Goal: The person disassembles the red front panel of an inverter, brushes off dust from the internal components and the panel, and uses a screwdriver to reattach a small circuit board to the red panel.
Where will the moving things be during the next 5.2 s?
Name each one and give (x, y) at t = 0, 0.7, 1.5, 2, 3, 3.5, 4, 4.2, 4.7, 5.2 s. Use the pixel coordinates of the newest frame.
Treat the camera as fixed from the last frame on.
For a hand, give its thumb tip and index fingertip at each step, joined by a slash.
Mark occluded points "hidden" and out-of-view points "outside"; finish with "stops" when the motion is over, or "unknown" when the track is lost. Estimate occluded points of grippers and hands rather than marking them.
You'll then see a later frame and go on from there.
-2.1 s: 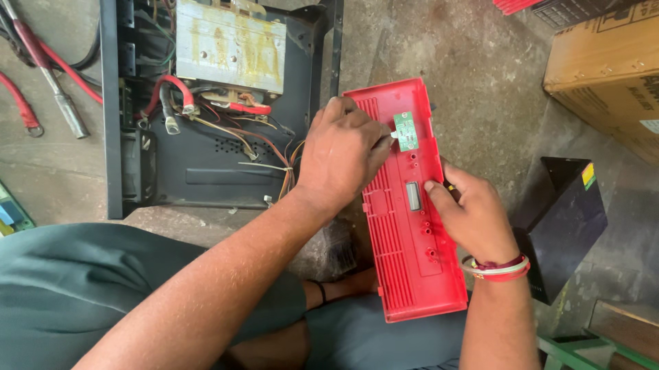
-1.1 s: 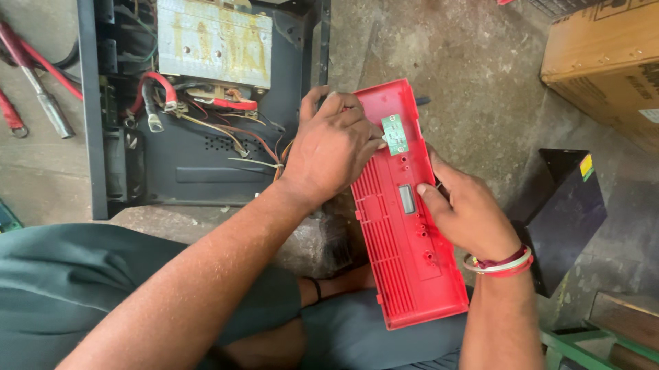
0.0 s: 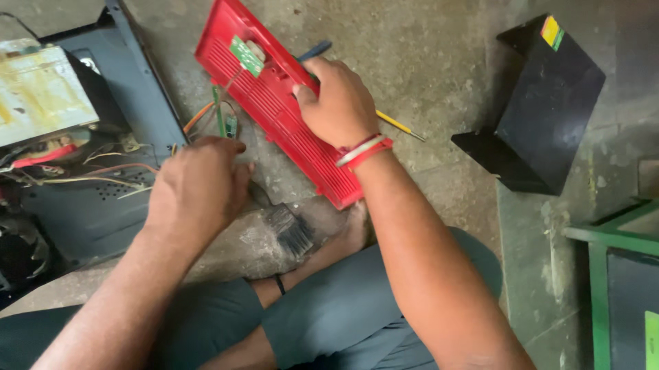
red plastic inverter front panel: (286, 105) (281, 105) (280, 104) (275, 111) (254, 122) (251, 123) (249, 123) (249, 124) (250, 125) (254, 131)
small green switch circuit board with orange wires: (231, 125) (243, 133) (255, 140) (255, 123) (267, 122) (265, 124) stops
left hand: (247, 163)/(237, 149) (271, 140)/(250, 110) (267, 149)/(250, 118) (256, 126)/(240, 109) (263, 123)/(247, 107) (265, 122)/(247, 112) (265, 124)/(246, 113) (264, 123)/(247, 113) (264, 124)/(247, 113) (268, 130)/(248, 119)
right hand: (300, 87)/(304, 68) (291, 89)/(302, 67) (299, 81)/(305, 69) (275, 96)/(283, 84) (263, 111)/(263, 98) (264, 112)/(262, 100) (265, 112)/(262, 101) (265, 113)/(263, 102) (264, 115)/(262, 105) (268, 119)/(269, 109)

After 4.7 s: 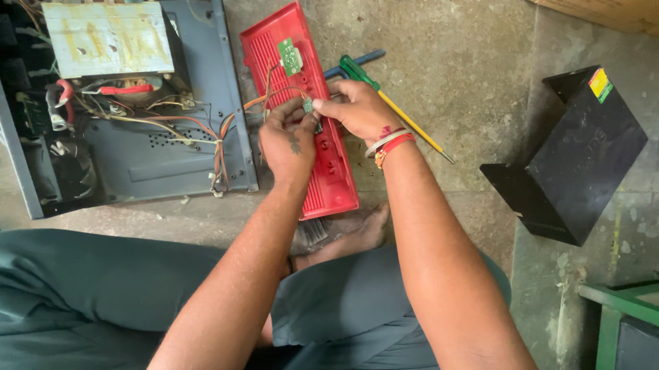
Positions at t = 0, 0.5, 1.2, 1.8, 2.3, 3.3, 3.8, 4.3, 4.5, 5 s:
red plastic inverter front panel: (301, 112) (302, 118) (297, 123) (301, 135) (307, 141) (306, 148) (306, 152) (314, 153) stops
small green switch circuit board with orange wires: (312, 114) (313, 117) (310, 129) (316, 134) (319, 141) (317, 147) (318, 150) stops
tiny metal screw: hidden hidden hidden hidden hidden hidden hidden (433, 94) (358, 128) (338, 141)
left hand: (314, 113)/(300, 101) (316, 119)/(300, 106) (317, 154)/(288, 130) (305, 159)/(288, 148) (314, 152)/(306, 137) (318, 154)/(295, 139) (317, 157)/(295, 142) (322, 158)/(286, 151) (322, 157)/(291, 150) (321, 157)/(298, 142)
right hand: (317, 104)/(315, 96) (318, 109)/(319, 102) (308, 115)/(318, 112) (317, 123)/(317, 119) (319, 129)/(320, 128) (376, 138)/(378, 139) (361, 141)/(366, 140) (440, 98)/(429, 76) (377, 127)/(364, 119) (343, 139)/(338, 134)

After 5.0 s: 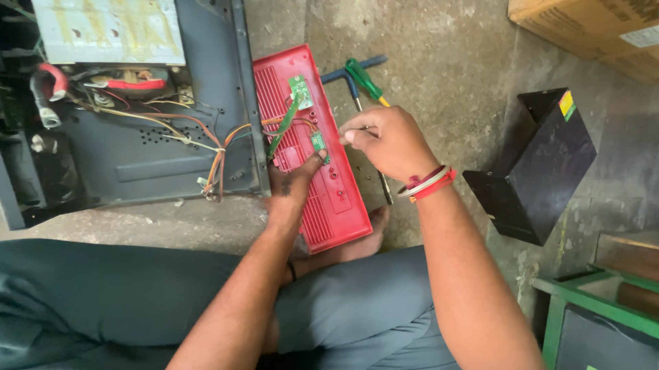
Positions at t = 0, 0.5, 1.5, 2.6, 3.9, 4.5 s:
tiny metal screw: (343, 138) (331, 151) (327, 155) (328, 153) (326, 150) hidden
left hand: (322, 153)/(295, 135) (321, 150)/(273, 142) (324, 151)/(299, 152) (325, 150)/(300, 156) (319, 146)/(294, 148) (320, 145)/(274, 135)
right hand: (349, 136)/(342, 131) (339, 154)/(332, 145) (331, 158)/(333, 153) (328, 159)/(336, 156) (324, 152)/(338, 159) (365, 104)/(369, 105)

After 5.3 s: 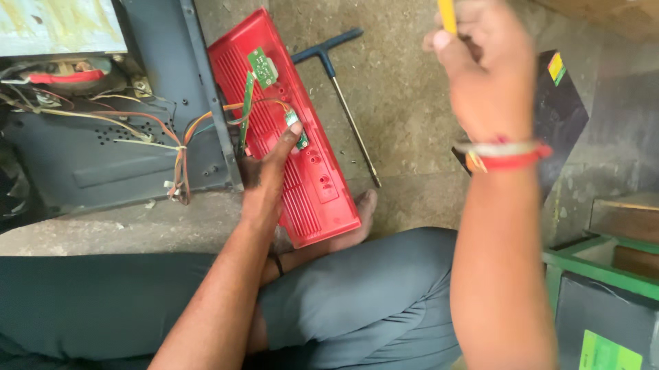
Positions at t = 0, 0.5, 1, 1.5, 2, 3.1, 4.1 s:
screwdriver with green handle and yellow shaft: (447, 12) (395, 78) (308, 78) (282, 84) (235, 129) (191, 137) (201, 131)
left hand: (297, 130)/(269, 114) (301, 129)/(265, 111) (296, 129)/(266, 116) (291, 131)/(253, 122) (282, 135)/(275, 122) (274, 133)/(276, 113) (285, 130)/(282, 112)
right hand: (440, 43)/(446, 25) (354, 116)/(346, 95) (302, 114)/(299, 94) (291, 119)/(283, 91) (257, 148)/(253, 114) (241, 157)/(225, 125) (248, 152)/(262, 127)

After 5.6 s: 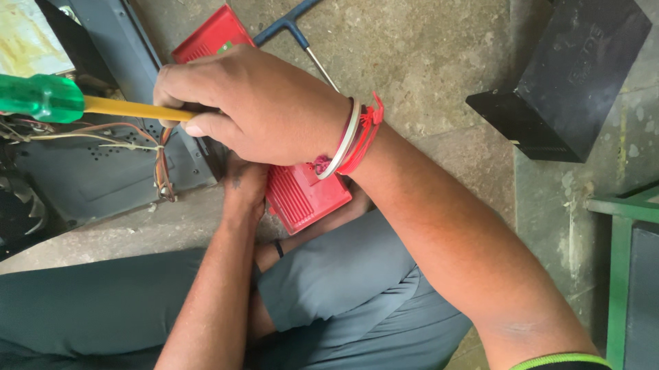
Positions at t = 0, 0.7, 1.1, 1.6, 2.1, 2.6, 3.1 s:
screwdriver with green handle and yellow shaft: (95, 105) (98, 126) (72, 165) (79, 129) (97, 137) (88, 130) (74, 81)
left hand: (273, 137)/(276, 125) (267, 129)/(272, 116) (259, 129)/(267, 113) (253, 127)/(262, 110) (257, 132)/(261, 119) (263, 135)/(257, 125) (269, 131)/(272, 122)
right hand: (190, 131)/(175, 108) (194, 141)/(174, 128) (181, 163)/(170, 143) (179, 146)/(163, 109) (185, 150)/(191, 114) (194, 142)/(190, 122) (191, 115)/(177, 92)

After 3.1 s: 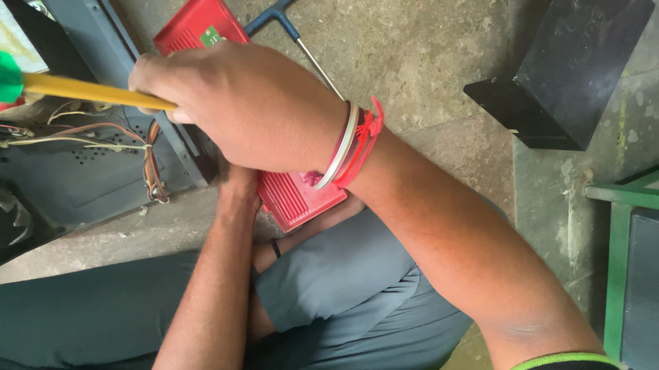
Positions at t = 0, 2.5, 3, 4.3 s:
red plastic inverter front panel: (250, 114) (207, 139) (229, 133) (266, 118)
screwdriver with green handle and yellow shaft: (36, 83) (366, 28) (387, 35) (377, 85)
left hand: (258, 129)/(262, 120) (222, 143)/(264, 159) (248, 144)/(278, 144) (248, 163)/(252, 157)
right hand: (169, 116)/(151, 92) outside (395, 70)/(401, 60) (302, 139)/(298, 86)

